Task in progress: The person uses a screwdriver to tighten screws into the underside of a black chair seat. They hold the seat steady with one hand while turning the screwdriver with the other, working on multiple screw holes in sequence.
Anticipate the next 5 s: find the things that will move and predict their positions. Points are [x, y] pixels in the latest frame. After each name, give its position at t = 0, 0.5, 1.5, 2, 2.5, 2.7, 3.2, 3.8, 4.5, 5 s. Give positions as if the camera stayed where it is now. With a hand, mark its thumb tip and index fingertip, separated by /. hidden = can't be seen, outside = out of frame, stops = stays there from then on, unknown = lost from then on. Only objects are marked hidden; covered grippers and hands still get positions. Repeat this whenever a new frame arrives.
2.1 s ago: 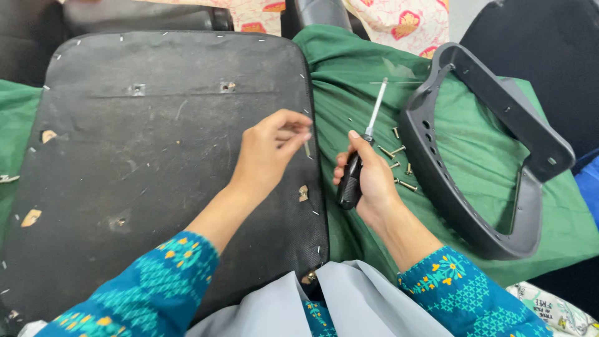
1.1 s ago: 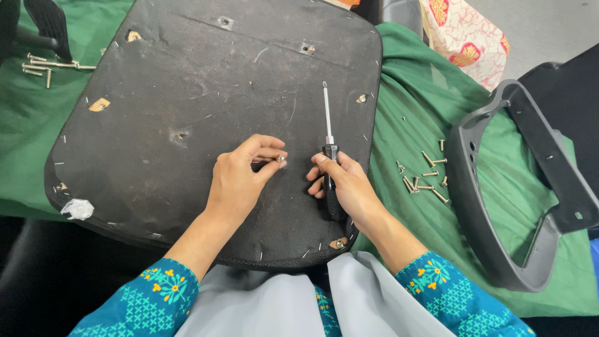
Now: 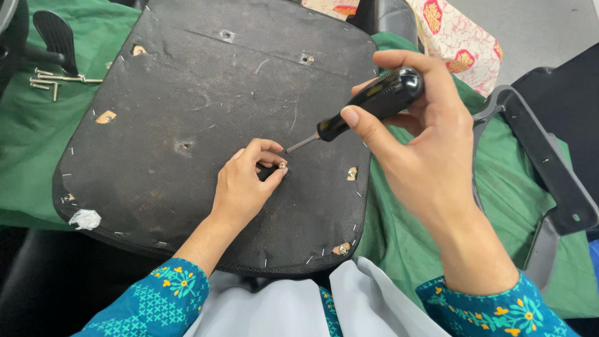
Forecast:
black-handled screwdriver: [351, 117] [335, 127] [317, 134] [312, 138] [316, 138] [319, 135] [330, 134] [330, 137] [323, 143] [324, 141]
silver screw: [282, 166] [285, 167] [292, 174] stops
left hand: [284, 168]/[278, 152] [286, 169]/[281, 156] [267, 172]/[266, 133] [201, 84]/[167, 58] [198, 84]/[167, 60] stops
right hand: [347, 113]/[379, 61] [327, 124]/[350, 77] [317, 118]/[318, 70] [319, 118]/[308, 74] [309, 114]/[313, 78] [328, 108]/[323, 68] [346, 112]/[332, 72] [338, 119]/[326, 84] [319, 126]/[318, 90] [332, 121]/[323, 87]

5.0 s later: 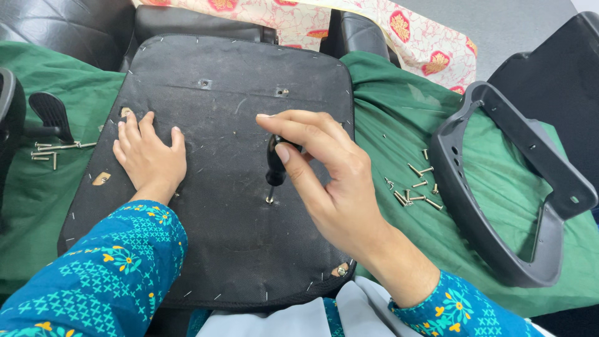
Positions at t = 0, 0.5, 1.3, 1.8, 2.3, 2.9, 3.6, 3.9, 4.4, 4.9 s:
right hand: [280, 150]/[266, 122] [284, 153]/[267, 128] [278, 160]/[261, 130] [283, 152]/[267, 126] [274, 160]/[259, 130] [278, 167]/[263, 132] [296, 160]/[271, 127] [278, 160]/[266, 135] [284, 154]/[267, 132] [282, 161]/[267, 139]

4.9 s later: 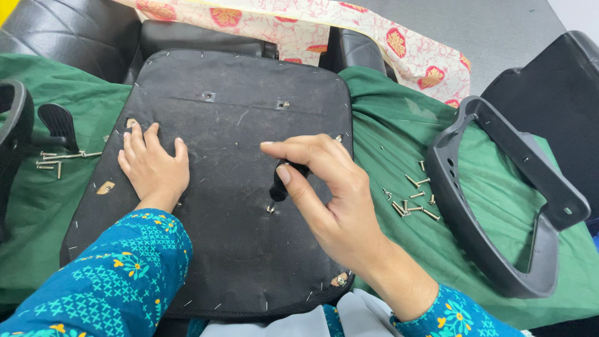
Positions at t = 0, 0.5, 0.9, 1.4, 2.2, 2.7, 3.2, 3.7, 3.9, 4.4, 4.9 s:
black-handled screwdriver: [281, 185] [283, 182] [281, 184] [281, 177] [279, 176] [275, 180] [271, 183] [264, 183] [259, 181] [267, 185] [263, 189]
left hand: [179, 142]/[152, 126] [180, 142]/[152, 125] [180, 142]/[152, 125] [172, 141]/[142, 126] [168, 142]/[135, 128] [170, 143]/[135, 130] [169, 143]/[133, 130] [167, 151]/[135, 137] [170, 152]/[142, 135] stops
right hand: [283, 171]/[269, 150] [296, 166]/[277, 147] [294, 172]/[276, 146] [288, 162]/[277, 136] [287, 174]/[268, 148] [282, 179]/[263, 153] [262, 188]/[251, 158] [275, 173]/[253, 145] [268, 174]/[247, 148] [276, 177]/[262, 158] [270, 178]/[259, 152]

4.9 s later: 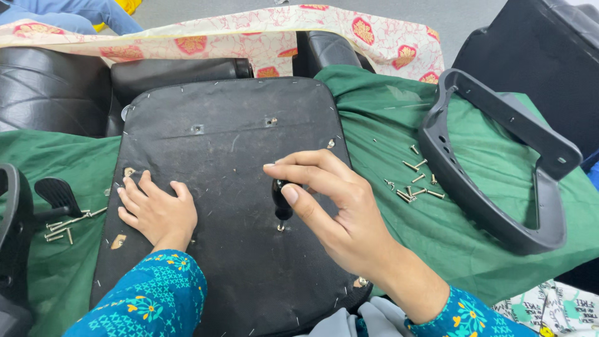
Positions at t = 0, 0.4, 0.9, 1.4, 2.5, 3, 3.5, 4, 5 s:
left hand: [173, 184]/[143, 174] [172, 184]/[142, 175] [171, 186]/[137, 177] [141, 188]/[104, 205] [158, 193]/[117, 191] stops
right hand: [287, 191]/[271, 170] [283, 193]/[269, 173] [280, 193]/[266, 175] [280, 188]/[264, 174] [273, 191]/[294, 183] [287, 187]/[274, 173] [278, 200]/[295, 186] [297, 190]/[279, 173] [283, 200]/[296, 184]

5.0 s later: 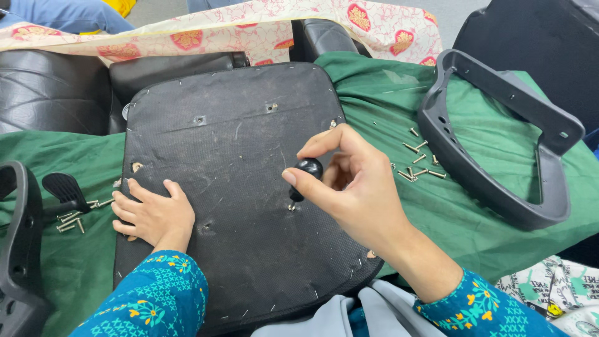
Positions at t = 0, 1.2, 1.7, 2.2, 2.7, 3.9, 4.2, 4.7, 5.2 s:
right hand: [295, 175]/[308, 160] [310, 164]/[295, 156] [301, 171]/[312, 163] [312, 162]/[295, 144] [314, 156]/[301, 158] [293, 172]/[309, 157] [304, 164]/[291, 161] [297, 165]/[312, 153] [298, 162]/[292, 144]

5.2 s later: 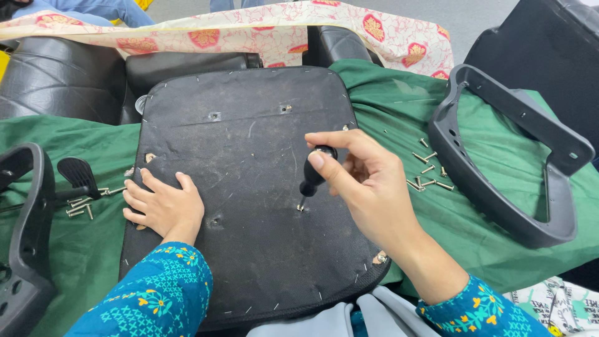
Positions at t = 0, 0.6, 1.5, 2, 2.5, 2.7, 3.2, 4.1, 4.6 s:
black-handled screwdriver: [313, 177] [314, 178] [311, 182] [318, 179] [328, 180] [321, 178] [322, 182] [317, 179] [324, 181]
right hand: [319, 161]/[313, 143] [330, 159]/[311, 146] [319, 163]/[321, 150] [336, 158]/[316, 148] [330, 151]/[331, 152] [338, 152]/[320, 142] [326, 153]/[326, 158] [334, 159]/[312, 146] [322, 159]/[335, 147]

